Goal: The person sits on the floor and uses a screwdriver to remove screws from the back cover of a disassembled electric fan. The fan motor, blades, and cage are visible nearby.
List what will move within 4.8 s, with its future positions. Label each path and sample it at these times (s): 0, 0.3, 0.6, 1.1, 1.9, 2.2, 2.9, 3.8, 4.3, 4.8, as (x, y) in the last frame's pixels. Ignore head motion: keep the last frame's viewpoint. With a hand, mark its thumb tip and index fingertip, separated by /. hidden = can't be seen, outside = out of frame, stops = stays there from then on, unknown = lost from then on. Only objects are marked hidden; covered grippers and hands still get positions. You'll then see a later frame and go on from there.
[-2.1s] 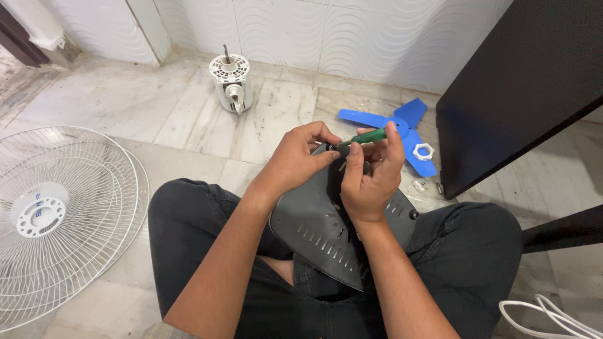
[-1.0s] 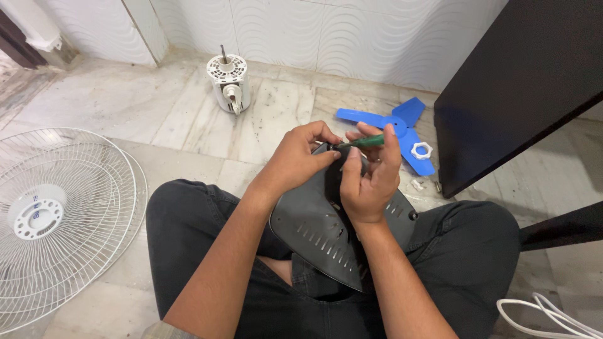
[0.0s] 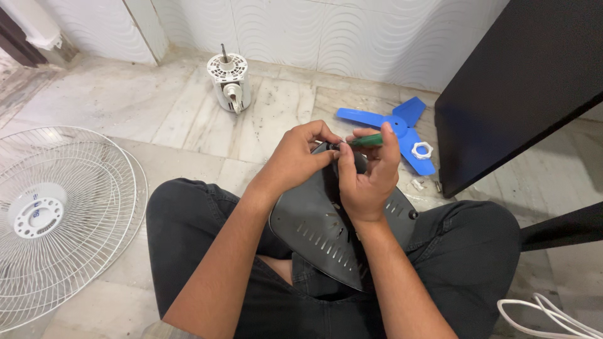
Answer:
green-handled screwdriver: (361, 141) (362, 140) (361, 139) (363, 138) (361, 138) (354, 153) (355, 156) (370, 145) (363, 149) (369, 141)
right hand: (345, 149)/(386, 125) (349, 149)/(391, 122) (347, 145)/(389, 120) (344, 144)/(395, 119) (343, 147)/(392, 117) (348, 154)/(361, 121) (343, 147)/(352, 147) (350, 139)/(367, 124) (345, 144)/(366, 121) (349, 142)/(380, 121)

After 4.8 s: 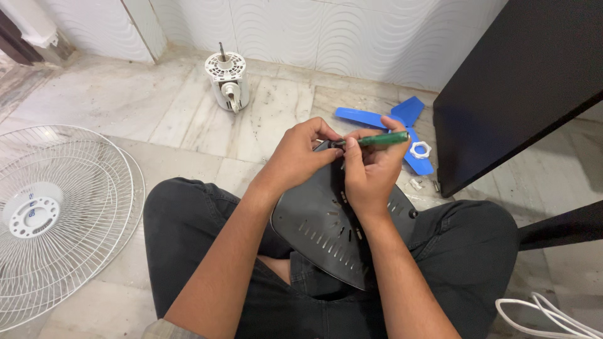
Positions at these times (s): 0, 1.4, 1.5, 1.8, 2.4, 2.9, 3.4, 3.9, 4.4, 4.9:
green-handled screwdriver: (370, 140) (358, 139) (358, 140) (358, 139) (360, 142) (358, 141) (354, 140) (354, 139) (353, 139) (345, 142)
right hand: (350, 141)/(382, 121) (346, 146)/(384, 125) (345, 146)/(381, 129) (346, 146)/(386, 126) (344, 146)/(385, 130) (345, 145)/(382, 127) (343, 147)/(377, 124) (345, 147)/(381, 126) (358, 130)/(380, 126) (350, 148)/(359, 141)

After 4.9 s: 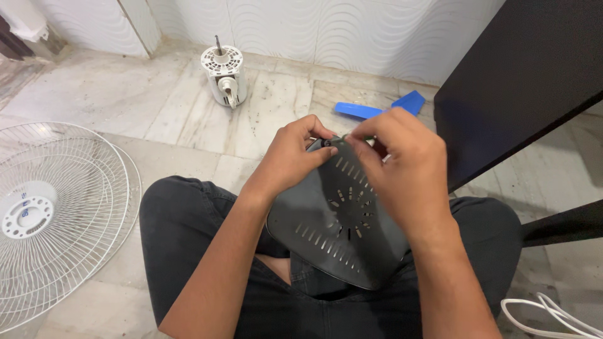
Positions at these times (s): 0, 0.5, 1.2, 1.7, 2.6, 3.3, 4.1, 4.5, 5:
green-handled screwdriver: (347, 138) (372, 139) (367, 137) (364, 134) (368, 141) (367, 140) (365, 139) (369, 143) (358, 140)
right hand: (352, 144)/(361, 137) (356, 132)/(370, 115) (354, 134)/(362, 120) (352, 135)/(357, 127) (356, 141)/(357, 126) (354, 136)/(358, 125) (365, 136)/(371, 110) (357, 143)/(367, 120) (358, 151)/(358, 125)

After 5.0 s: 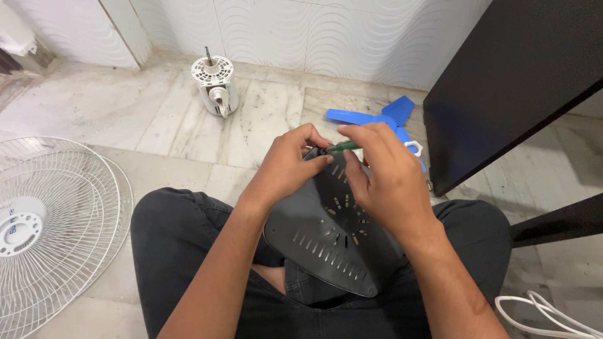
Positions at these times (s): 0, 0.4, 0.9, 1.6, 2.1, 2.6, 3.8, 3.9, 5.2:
right hand: (348, 157)/(346, 131) (347, 149)/(346, 126) (353, 150)/(360, 139) (353, 155)/(359, 147) (363, 148)/(366, 138) (363, 156)/(367, 147) (354, 154)/(363, 142) (353, 153)/(362, 142) (363, 152)/(369, 140)

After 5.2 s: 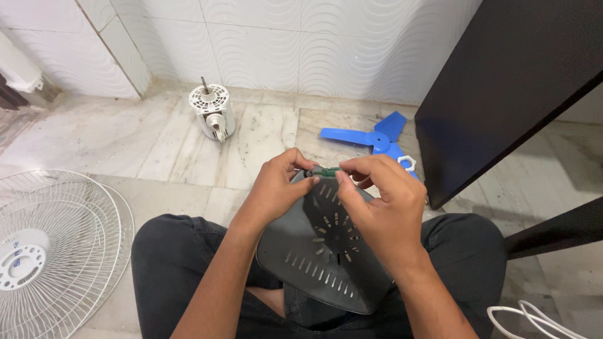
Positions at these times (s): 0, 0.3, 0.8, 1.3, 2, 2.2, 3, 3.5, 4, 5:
right hand: (341, 174)/(346, 163) (339, 175)/(346, 164) (339, 178)/(346, 164) (345, 175)/(349, 163) (341, 170)/(346, 157) (344, 163)/(346, 147) (331, 169)/(335, 153) (334, 172)/(338, 159) (336, 169)/(343, 149) (337, 179)/(344, 164)

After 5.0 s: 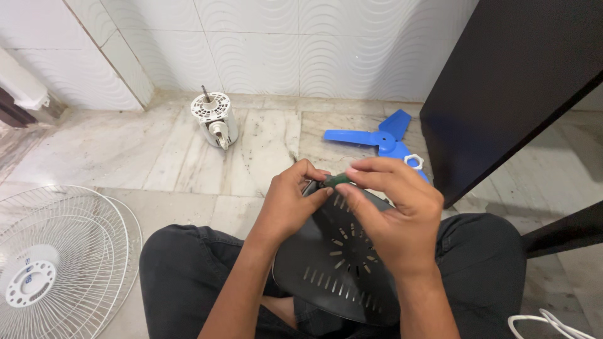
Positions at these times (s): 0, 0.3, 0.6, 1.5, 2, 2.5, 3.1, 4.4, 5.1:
green-handled screwdriver: (339, 179) (340, 176) (336, 178) (339, 176) (341, 174) (348, 172) (354, 174) (253, 214) (118, 282)
black slotted fan cover: (341, 253) (338, 251) (337, 251) (338, 252) (340, 251) (342, 249) (350, 244) (258, 282) (258, 282)
small black rubber foot with screw: (320, 185) (312, 181) (314, 182) (313, 183) (314, 182) (310, 180) (307, 183) hidden (274, 131)
left hand: (329, 191)/(320, 182) (320, 186)/(311, 178) (323, 188)/(314, 179) (322, 188)/(313, 181) (323, 188)/(314, 181) (322, 185)/(309, 175) (314, 187)/(305, 178) (311, 136)/(312, 135) (278, 139)/(278, 131)
right hand: (344, 189)/(351, 173) (356, 183)/(355, 166) (346, 181)/(350, 170) (353, 180)/(355, 166) (351, 180)/(356, 163) (374, 173)/(382, 161) (386, 168)/(392, 159) (268, 174)/(264, 162) (141, 221)/(139, 215)

